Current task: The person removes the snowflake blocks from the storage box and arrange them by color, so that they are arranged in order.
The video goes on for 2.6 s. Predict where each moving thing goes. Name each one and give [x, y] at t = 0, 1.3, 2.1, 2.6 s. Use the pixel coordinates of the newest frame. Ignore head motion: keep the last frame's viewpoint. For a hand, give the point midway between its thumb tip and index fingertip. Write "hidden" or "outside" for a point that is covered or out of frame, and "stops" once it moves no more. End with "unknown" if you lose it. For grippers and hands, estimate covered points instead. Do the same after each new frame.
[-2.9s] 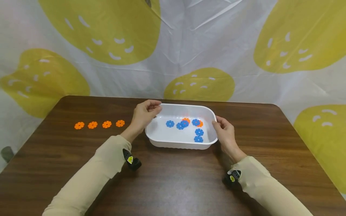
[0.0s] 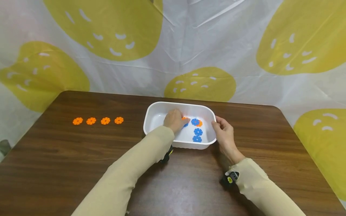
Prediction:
blue snowflake block: [185, 122] [182, 128] [183, 131] [183, 131]

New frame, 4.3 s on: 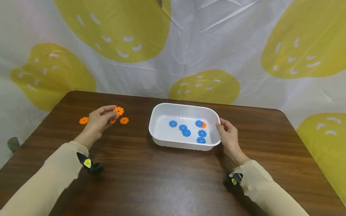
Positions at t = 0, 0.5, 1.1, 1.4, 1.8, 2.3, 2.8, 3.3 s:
orange snowflake block: [118, 111] [95, 112] [72, 117] [70, 119] [70, 121] stops
left hand: [122, 109] [100, 110] [79, 114] [77, 117] [75, 118] [76, 119] [85, 110] [156, 104]

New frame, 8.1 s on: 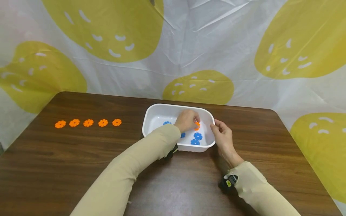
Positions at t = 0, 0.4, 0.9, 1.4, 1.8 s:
orange snowflake block: [197, 126] [197, 124] [196, 119] [188, 115] [179, 114]
left hand: [199, 123] [200, 122] [197, 117] [189, 114] [180, 112]

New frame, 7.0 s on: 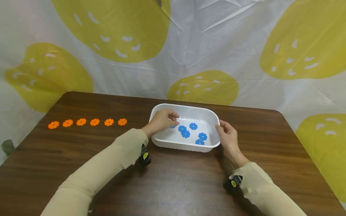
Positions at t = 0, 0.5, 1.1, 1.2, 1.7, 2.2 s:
blue snowflake block: [172, 125] [172, 125] [173, 124] [173, 124] [173, 124] [175, 115]
left hand: [180, 120] [176, 121] [175, 124] [175, 124] [176, 123] [177, 113]

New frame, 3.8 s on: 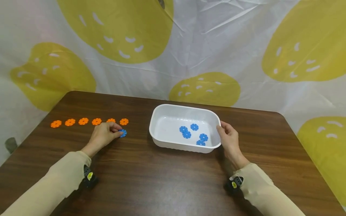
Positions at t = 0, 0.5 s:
left hand: [127, 129] [153, 119]

